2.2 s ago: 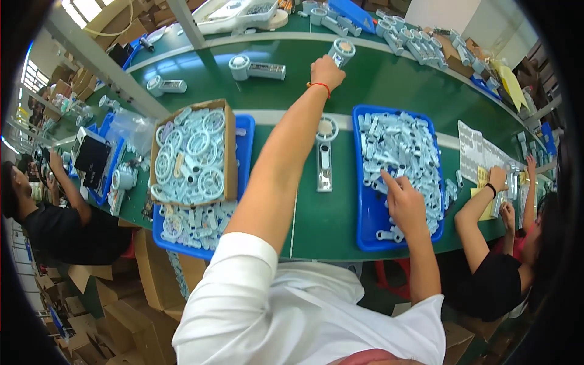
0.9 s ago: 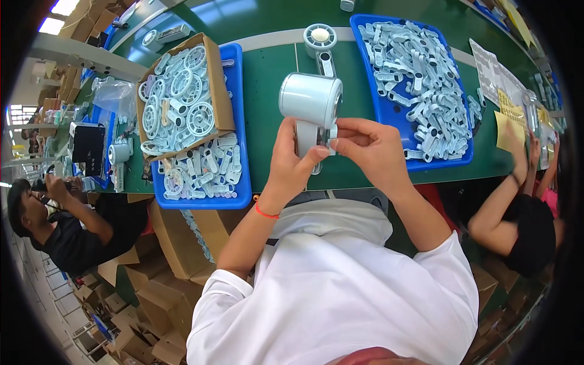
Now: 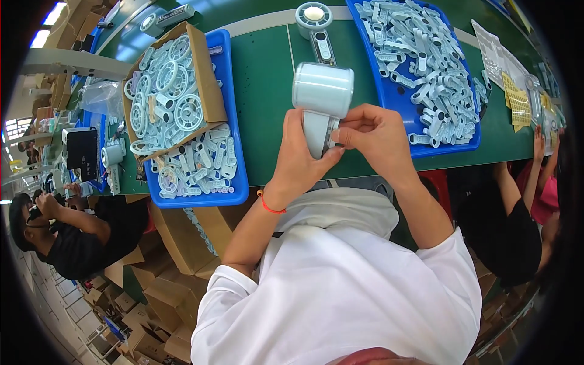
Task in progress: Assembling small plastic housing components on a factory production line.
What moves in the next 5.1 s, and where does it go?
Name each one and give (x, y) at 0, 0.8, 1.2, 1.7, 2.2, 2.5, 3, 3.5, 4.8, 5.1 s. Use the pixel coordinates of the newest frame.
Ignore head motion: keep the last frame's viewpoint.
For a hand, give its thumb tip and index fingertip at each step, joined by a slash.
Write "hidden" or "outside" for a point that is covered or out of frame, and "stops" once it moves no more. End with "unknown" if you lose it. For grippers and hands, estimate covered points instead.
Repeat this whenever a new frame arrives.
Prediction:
light blue handheld fan: (320, 103) (329, 115) (338, 114) (308, 132) (309, 131) (297, 108) outside outside stops
light blue handheld fan: (165, 18) (165, 18) (165, 18) (165, 18) (165, 18) (165, 18) (165, 18) outside (309, 103) (316, 105)
small light blue button cover: (333, 133) hidden hidden hidden hidden (322, 129) (334, 29) outside hidden hidden
small light blue button cover: hidden hidden hidden hidden hidden hidden hidden (413, 87) (328, 132) (331, 132)
left hand: (340, 149)/(314, 107) (325, 159)/(299, 111) (313, 186)/(320, 184) (315, 151)/(312, 119) (313, 149)/(312, 121) (316, 145)/(261, 102) outside outside (338, 147)/(295, 104) (332, 144)/(298, 104)
right hand: (336, 131)/(337, 120) (311, 146)/(312, 112) (316, 129)/(315, 111) (335, 147)/(320, 117) (334, 143)/(322, 117) (328, 150)/(326, 109) (407, 93)/(395, 74) (398, 98)/(397, 73) (330, 135)/(334, 120) (333, 131)/(337, 121)

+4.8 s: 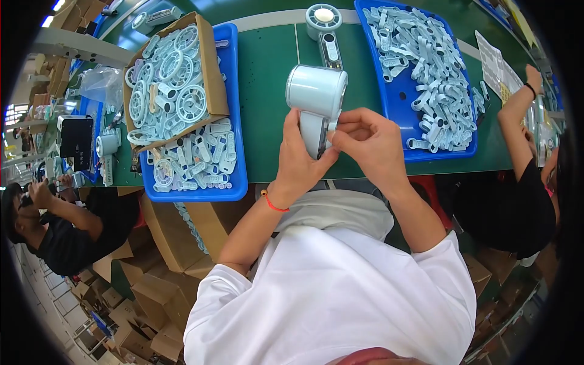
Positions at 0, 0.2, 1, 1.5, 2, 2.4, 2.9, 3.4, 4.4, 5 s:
light blue handheld fan: (316, 103) (321, 105) (357, 109) (311, 146) (313, 144) (311, 143) (313, 144) (301, 139) (316, 144) (312, 120)
left hand: (339, 149)/(299, 104) (333, 145)/(303, 103) (296, 149)/(290, 138) (318, 159)/(309, 124) (315, 157)/(314, 129) (316, 157)/(314, 131) (316, 155)/(314, 128) (322, 154)/(261, 107) (317, 158)/(317, 126) (320, 159)/(273, 101)
right hand: (333, 136)/(337, 121) (336, 133)/(340, 123) (323, 119)/(325, 108) (329, 153)/(318, 116) (337, 154)/(324, 126) (335, 155)/(323, 126) (333, 159)/(324, 125) (335, 156)/(332, 119) (338, 154)/(321, 125) (337, 149)/(334, 109)

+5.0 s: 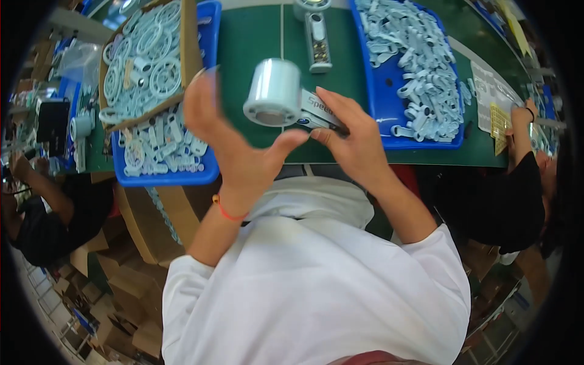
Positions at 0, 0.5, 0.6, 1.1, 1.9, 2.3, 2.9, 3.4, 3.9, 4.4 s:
light blue handheld fan: (288, 99) outside outside outside outside outside hidden hidden hidden hidden
light blue handheld fan: hidden outside outside outside (218, 116) (265, 95) (304, 86) (309, 87) (305, 87) (301, 87)
small light blue button cover: (309, 122) (288, 51) (283, 36) outside hidden hidden hidden hidden hidden hidden
small light blue button cover: hidden hidden hidden (384, 92) (353, 101) (313, 116) (320, 120) (320, 117) (319, 113) (315, 114)
left hand: (297, 142)/(247, 79) outside outside outside (238, 124)/(238, 106) (288, 124)/(273, 98) (333, 148)/(282, 86) (321, 136)/(287, 84) (320, 130)/(287, 83) (319, 131)/(283, 85)
right hand: (314, 134)/(313, 90) (393, 93)/(391, 87) (393, 92)/(390, 88) (390, 105)/(386, 87) (358, 92)/(341, 72) (319, 122)/(309, 94) (324, 122)/(323, 101) (325, 119)/(327, 108) (323, 116)/(323, 105) (316, 117)/(316, 106)

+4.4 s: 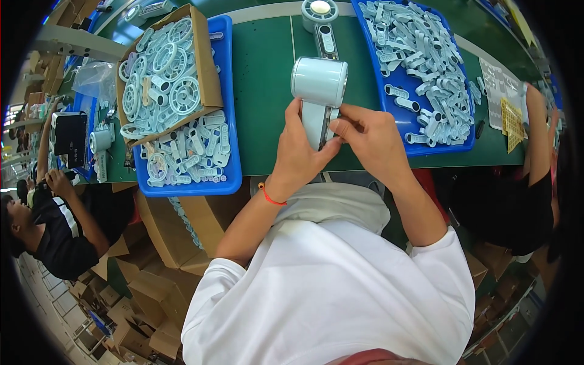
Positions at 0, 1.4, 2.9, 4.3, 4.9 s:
light blue handheld fan: (318, 96) (363, 123) (306, 130) outside hidden
light blue handheld fan: outside outside outside outside (193, 25)
left hand: (337, 138)/(301, 94) (282, 141)/(279, 128) (305, 146)/(307, 119) outside outside
right hand: (333, 125)/(334, 114) (324, 129)/(322, 117) (326, 144)/(314, 118) (378, 95)/(374, 78) (409, 57)/(405, 48)

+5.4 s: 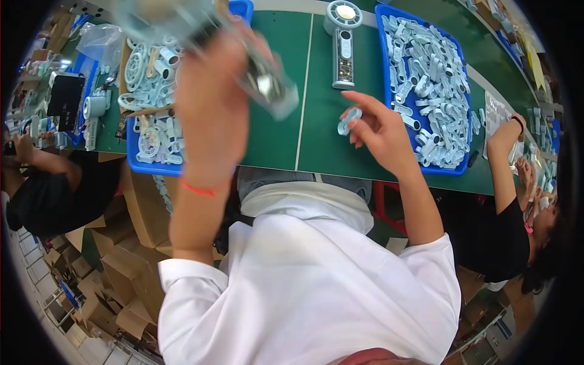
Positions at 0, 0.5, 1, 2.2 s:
light blue handheld fan: (214, 41) (263, 107) (292, 108) (322, 107)
small light blue button cover: (349, 120) (323, 125) (329, 136) (329, 139)
left hand: (236, 41)/(228, 15) (279, 129)/(272, 109) (305, 143)/(298, 108) (325, 151)/(309, 102)
right hand: (350, 123)/(339, 106) (337, 142)/(327, 130) (335, 141)/(332, 123) (329, 137)/(328, 113)

